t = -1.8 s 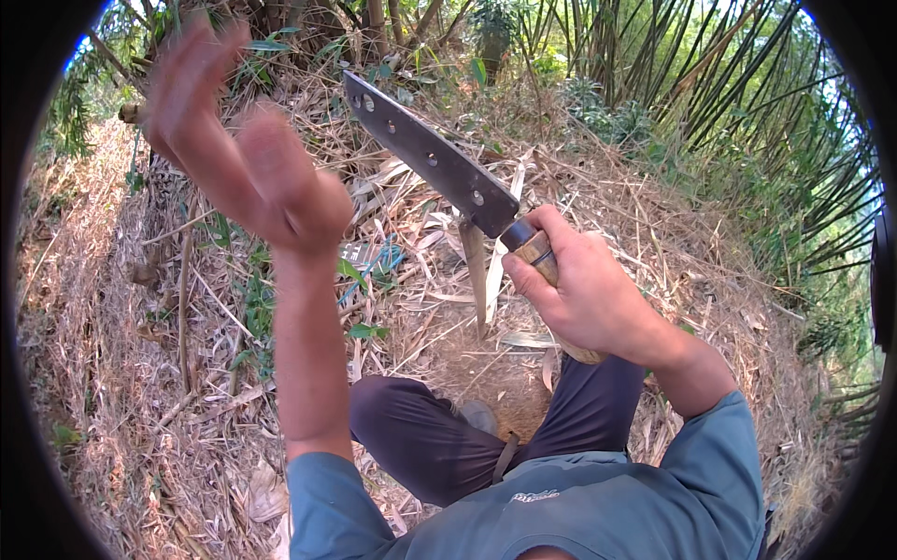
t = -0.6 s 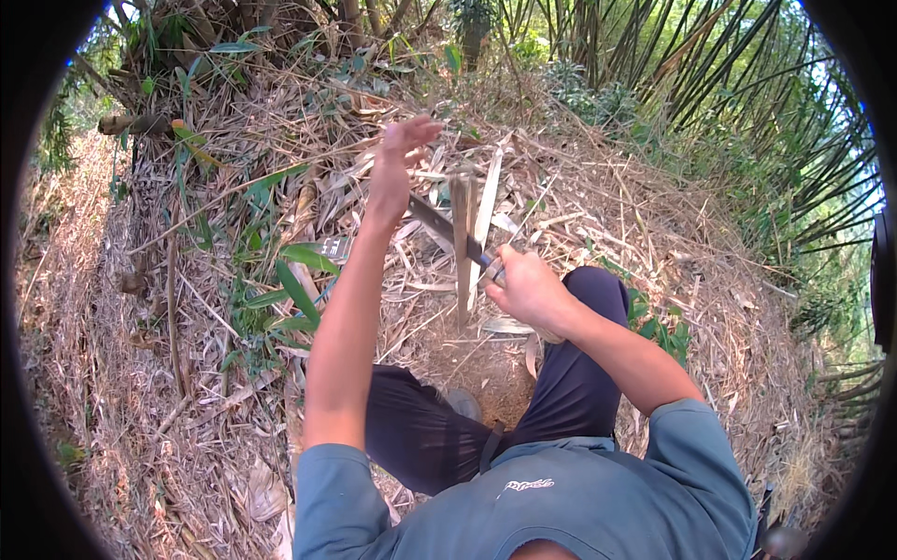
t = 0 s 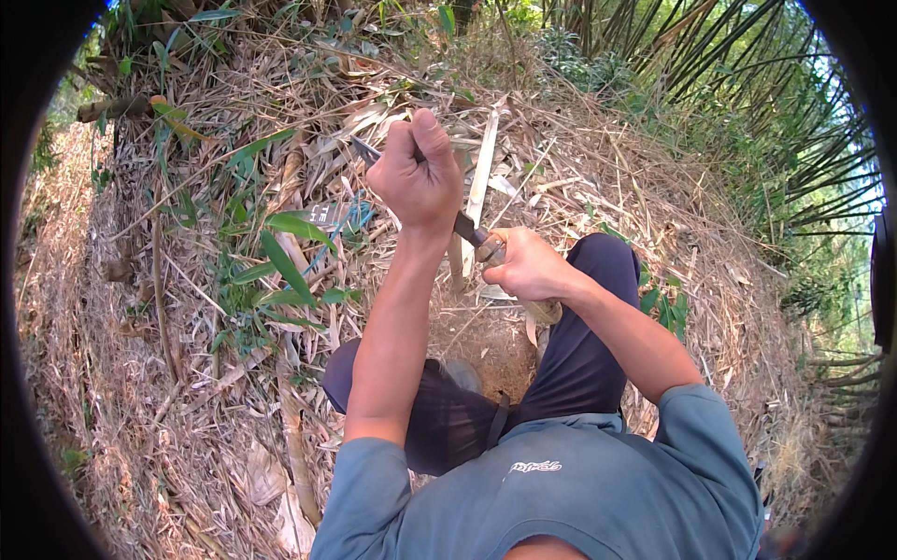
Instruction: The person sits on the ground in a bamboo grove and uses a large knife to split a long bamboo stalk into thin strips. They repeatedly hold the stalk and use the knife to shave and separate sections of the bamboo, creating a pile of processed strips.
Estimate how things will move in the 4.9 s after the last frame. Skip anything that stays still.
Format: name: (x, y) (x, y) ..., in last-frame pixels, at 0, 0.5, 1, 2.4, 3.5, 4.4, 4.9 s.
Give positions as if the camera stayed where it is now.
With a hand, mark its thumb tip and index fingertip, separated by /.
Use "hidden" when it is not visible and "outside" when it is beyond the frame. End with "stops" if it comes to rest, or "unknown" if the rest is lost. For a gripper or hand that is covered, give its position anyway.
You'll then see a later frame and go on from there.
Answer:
large knife with perforated blade and wooden handle: (464, 227) (459, 243) (514, 130) (485, 175) (478, 206) (515, 155) (518, 174)
partly split bamboo stalk: (455, 245) (444, 254) (527, 118) (521, 126) (555, 144) (533, 134) (593, 134)
left hand: (426, 111)/(430, 152) (421, 124)/(422, 159) (165, 282)/(182, 237) (167, 303)/(181, 293) (158, 314)/(173, 299) (155, 320)/(176, 300) (158, 313)/(180, 292)
right hand: (485, 278)/(486, 262) (480, 282)/(484, 272) (541, 234)/(532, 215) (505, 254)/(508, 250) (497, 271)/(499, 268) (514, 231)/(513, 227) (520, 243)/(523, 240)

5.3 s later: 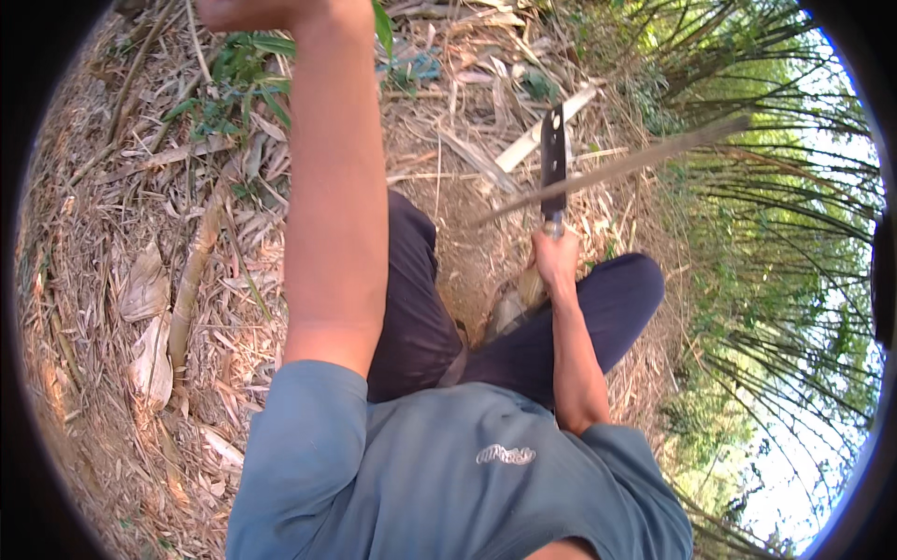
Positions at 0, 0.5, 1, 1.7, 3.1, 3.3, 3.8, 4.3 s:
large knife with perforated blade and wooden handle: (554, 199) (548, 212) (532, 208) (513, 185) (488, 148) (554, 124) (574, 214) (604, 202)
partly split bamboo stalk: (617, 168) (610, 177) (585, 167) (585, 139) (527, 80) (630, 92) (627, 192) (662, 187)
left hand: outside outside outside (165, 6)/outside outside outside outside outside
right hand: (537, 227)/(539, 231) (530, 231)/(531, 235) (552, 234)/(552, 237) (500, 223)/(503, 226) (480, 182)/(488, 180) (535, 165)/(539, 164) (556, 225)/(556, 232) (592, 226)/(592, 232)

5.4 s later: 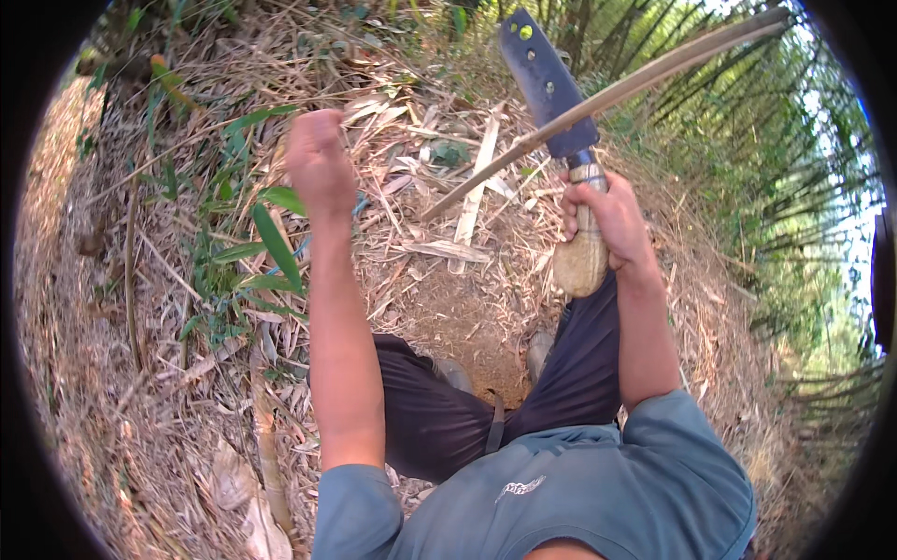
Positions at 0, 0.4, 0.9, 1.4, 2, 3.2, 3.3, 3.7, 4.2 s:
large knife with perforated blade and wooden handle: (569, 137) (787, 344) (719, 405) (789, 365) (758, 340) (741, 149) (696, 134) (354, 265) (415, 308)
partly split bamboo stalk: (610, 98) (731, 246) (735, 399) (734, 305) (771, 336) (672, 126) (630, 112) (334, 247) (392, 270)
left hand: (328, 115)/(339, 122) (328, 120)/(352, 132) (395, 153)/(392, 175) (333, 136)/(347, 154) (322, 131)/(341, 147) (254, 117)/(284, 120) (211, 138)/(244, 132) unknown
right hand: (571, 187)/(566, 182) (823, 274)/(816, 281) (700, 417)/(698, 420) (777, 356)/(771, 362) (730, 356)/(724, 363) (710, 191)/(707, 177) (670, 175)/(665, 160) (396, 296)/(381, 272) (456, 331)/(440, 311)

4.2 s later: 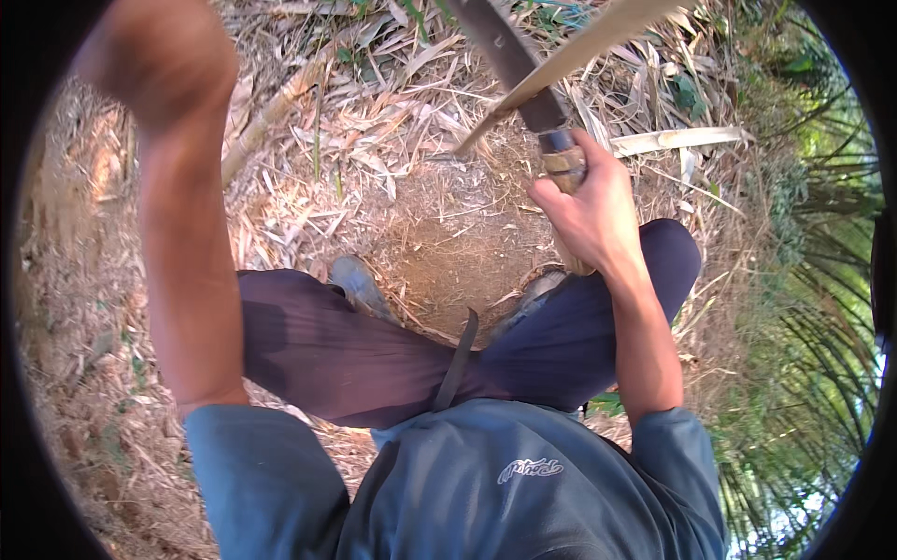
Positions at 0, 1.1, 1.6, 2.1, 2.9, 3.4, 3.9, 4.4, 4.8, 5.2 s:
large knife with perforated blade and wooden handle: (540, 112) (351, 104) hidden (185, 1) (137, 47) (190, 94) outside (643, 130) (687, 137) (610, 154)
partly split bamboo stalk: (568, 59) (344, 12) hidden outside (142, 52) (172, 66) outside (712, 119) (716, 121) (646, 132)
right hand: (542, 178)/(552, 147) (368, 148)/(375, 131) unknown

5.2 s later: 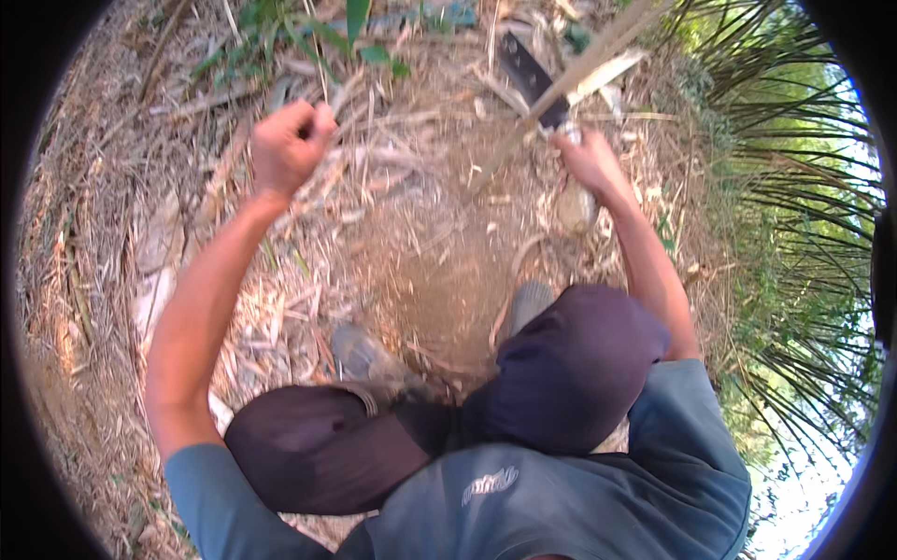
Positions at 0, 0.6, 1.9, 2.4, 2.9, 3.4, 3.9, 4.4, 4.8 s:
large knife with perforated blade and wooden handle: (552, 112) (653, 65) (445, 140) (439, 144) stops
partly split bamboo stalk: (575, 77) (661, 26) (407, 38) (382, 42) (397, 47) (415, 46) (417, 49) (422, 46) (436, 48)
flat pale bamboo slat: (603, 76) (603, 76) (603, 76) (586, 89) (623, 65) (509, 132) (504, 133) (521, 135) (772, 142)
left hand: (325, 100)/(307, 125) (273, 152)/(271, 175) (430, 177)/(426, 203) (423, 184)/(421, 211) (431, 194)/(425, 215) (427, 186)/(424, 208) stops
right hand: (568, 125)/(577, 127) (633, 90)/(634, 92) (569, 110)/(562, 99) (557, 100)/(549, 96) (611, 16)/(611, 4) (553, 139)/(562, 149) (510, 215)/(536, 208) (531, 203)/(541, 202) (725, 143)/(725, 139)

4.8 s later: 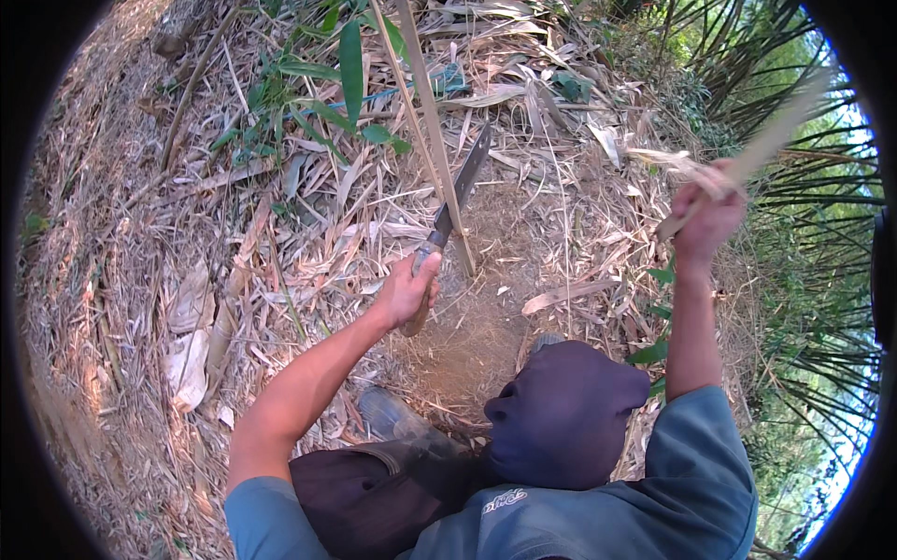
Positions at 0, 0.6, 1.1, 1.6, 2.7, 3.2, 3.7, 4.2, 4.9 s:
large knife with perforated blade and wooden handle: (443, 224) (446, 233) (459, 243) (466, 249) (468, 257) (470, 249) (480, 254) (475, 131) (488, 101)
partly split bamboo stalk: (426, 126) (442, 133) (466, 133) (480, 145) (485, 150) (480, 149) (495, 139) (485, 63) (531, 42)
flat pale bamboo slat: (750, 157) (747, 107) (795, 123) (823, 192) (584, 152) (577, 172) (497, 350) stops
left hand: (433, 256)/(433, 274) (448, 259)/(443, 276) (456, 266)/(452, 277) (468, 271)/(462, 277) (472, 275)/(464, 281) (473, 269)/(468, 285) (468, 261)/(491, 273) (392, 221)/(372, 213) (419, 132)/(394, 128)
right hand: (706, 171)/(705, 166) (719, 156)/(721, 168) (739, 154)/(735, 179) (717, 197)/(715, 202) (627, 274)/(626, 280) (593, 299)/(609, 290) (466, 261)/(467, 275) (497, 197)/(501, 193) (482, 214)/(480, 190)

